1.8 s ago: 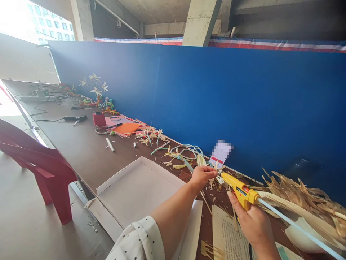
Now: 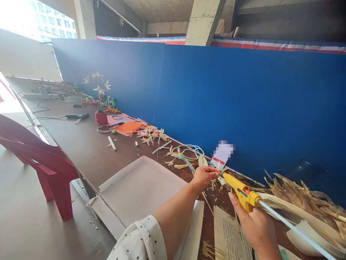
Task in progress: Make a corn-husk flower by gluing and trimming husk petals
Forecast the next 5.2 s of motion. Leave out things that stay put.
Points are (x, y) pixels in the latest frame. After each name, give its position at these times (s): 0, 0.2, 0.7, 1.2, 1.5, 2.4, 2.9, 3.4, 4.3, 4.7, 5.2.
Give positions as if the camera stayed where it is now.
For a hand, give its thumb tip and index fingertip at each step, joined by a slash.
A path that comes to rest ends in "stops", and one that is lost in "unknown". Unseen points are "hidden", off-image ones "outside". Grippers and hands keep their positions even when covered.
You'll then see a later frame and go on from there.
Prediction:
yellow hot glue gun: (242, 191) (242, 192) (243, 192) (242, 191) (247, 191) (255, 234) (267, 236) stops
pale corn-husk flower: (221, 171) (221, 171) (220, 170) (220, 171) (220, 170) (224, 172) (225, 175) (229, 181) stops
left hand: (224, 173)/(220, 173) (224, 173)/(220, 173) (224, 172)/(220, 173) (224, 172)/(219, 173) (223, 172)/(219, 172) (224, 175)/(221, 175) (225, 178)/(225, 178) (225, 184)/(228, 183) stops
right hand: (232, 194)/(236, 197) (232, 194)/(235, 198) (233, 193)/(236, 200) (232, 192)/(236, 202) (238, 193)/(241, 200) (266, 226)/(283, 237) (230, 177)/(229, 177) (232, 181)/(230, 183) (232, 182)/(231, 183) stops

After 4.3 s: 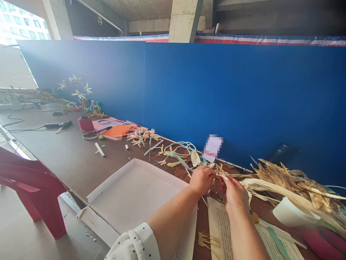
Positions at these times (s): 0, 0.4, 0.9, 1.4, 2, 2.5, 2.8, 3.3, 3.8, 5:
left hand: (215, 174)/(218, 174) (214, 174)/(218, 174) (214, 174)/(218, 174) (215, 175)/(218, 175) (216, 175)/(218, 177) (217, 175)/(218, 175) (219, 176)/(218, 175) (222, 175)/(218, 175) (218, 176)/(219, 175) (217, 176)/(220, 177)

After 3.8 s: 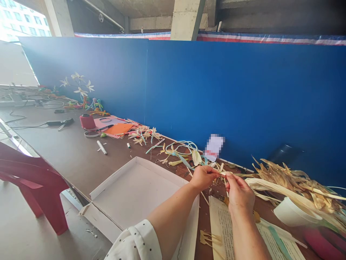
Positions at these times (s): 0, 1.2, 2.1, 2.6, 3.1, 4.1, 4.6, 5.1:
left hand: (220, 175)/(221, 175) (218, 175)/(222, 176) (215, 172)/(219, 171) (217, 172)/(218, 171) (221, 173)/(221, 169) (224, 171)/(220, 171) (221, 168)/(219, 168) (220, 172)/(221, 171)
right hand: (227, 171)/(226, 172) (226, 171)/(226, 172) (226, 172)/(225, 170) (217, 173)/(218, 170) (221, 172)/(219, 172) (218, 174)/(217, 172) (220, 170)/(220, 168) (230, 169)/(228, 169)

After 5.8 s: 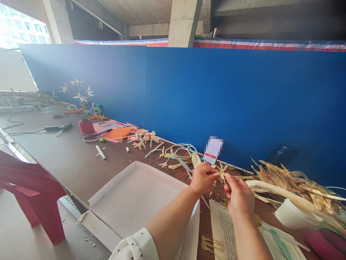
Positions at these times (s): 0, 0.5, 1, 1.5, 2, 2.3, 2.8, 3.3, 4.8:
pale corn-husk flower: (222, 172) (221, 171) (225, 178) (226, 185) (227, 184) (225, 182) (224, 178) stops
left hand: (220, 175)/(220, 174) (219, 174)/(220, 174) (227, 180)/(223, 179) (228, 188)/(226, 187) (228, 190)/(227, 190) (226, 185)/(225, 184) (223, 179)/(223, 177) (223, 181)/(224, 179) (223, 179)/(224, 180)
right hand: (226, 173)/(227, 176) (223, 173)/(226, 176) (233, 171)/(227, 172) (227, 178)/(226, 177) (224, 178)/(224, 178) (226, 175)/(224, 175) (229, 174)/(227, 175) stops

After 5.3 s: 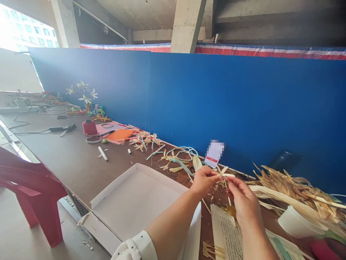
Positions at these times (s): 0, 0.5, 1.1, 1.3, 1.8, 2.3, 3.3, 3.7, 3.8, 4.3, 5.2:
pale corn-husk flower: (222, 175) (226, 174) (223, 177) (221, 177) (221, 177) (223, 178) (224, 178) (224, 179) (224, 178) (231, 178) (229, 178)
left hand: (224, 177)/(220, 177) (228, 179)/(225, 175) (216, 167)/(217, 171) (220, 172)/(216, 175) (221, 171)/(215, 174) (223, 171)/(217, 175) (223, 173)/(216, 178) (223, 173)/(217, 178) (223, 171)/(218, 178) (230, 181)/(227, 179) (229, 180)/(228, 180)
right hand: (227, 178)/(228, 175) (224, 179)/(223, 178) (222, 180)/(222, 179) (219, 181)/(220, 179) (218, 181)/(219, 179) (221, 180)/(222, 179) (221, 180)/(223, 178) (220, 179)/(221, 181) (220, 179)/(221, 181) (227, 179)/(230, 180) (227, 180)/(230, 181)

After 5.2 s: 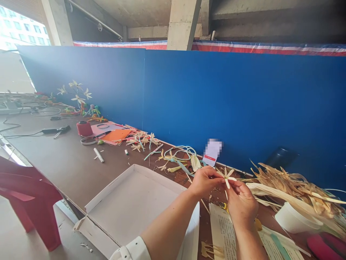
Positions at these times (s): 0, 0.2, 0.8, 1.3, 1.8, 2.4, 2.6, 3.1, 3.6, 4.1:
pale corn-husk flower: (227, 177) (227, 177) (226, 175) (227, 176) (223, 175) (223, 176) (224, 176) (229, 177) (225, 174) (222, 172)
left hand: (227, 180)/(225, 180) (227, 180)/(225, 180) (225, 178)/(223, 177) (225, 179)/(222, 176) (226, 178)/(219, 178) (223, 178)/(220, 176) (225, 178)/(222, 177) (224, 172)/(226, 188) (224, 174)/(223, 185) (222, 178)/(218, 181)
right hand: (225, 179)/(228, 180) (224, 179)/(227, 180) (222, 178)/(224, 178) (223, 178)/(229, 179) (220, 179)/(226, 180) (221, 180)/(220, 177) (222, 179)/(221, 177) (226, 180)/(227, 178) (224, 180)/(224, 176) (222, 179)/(221, 174)

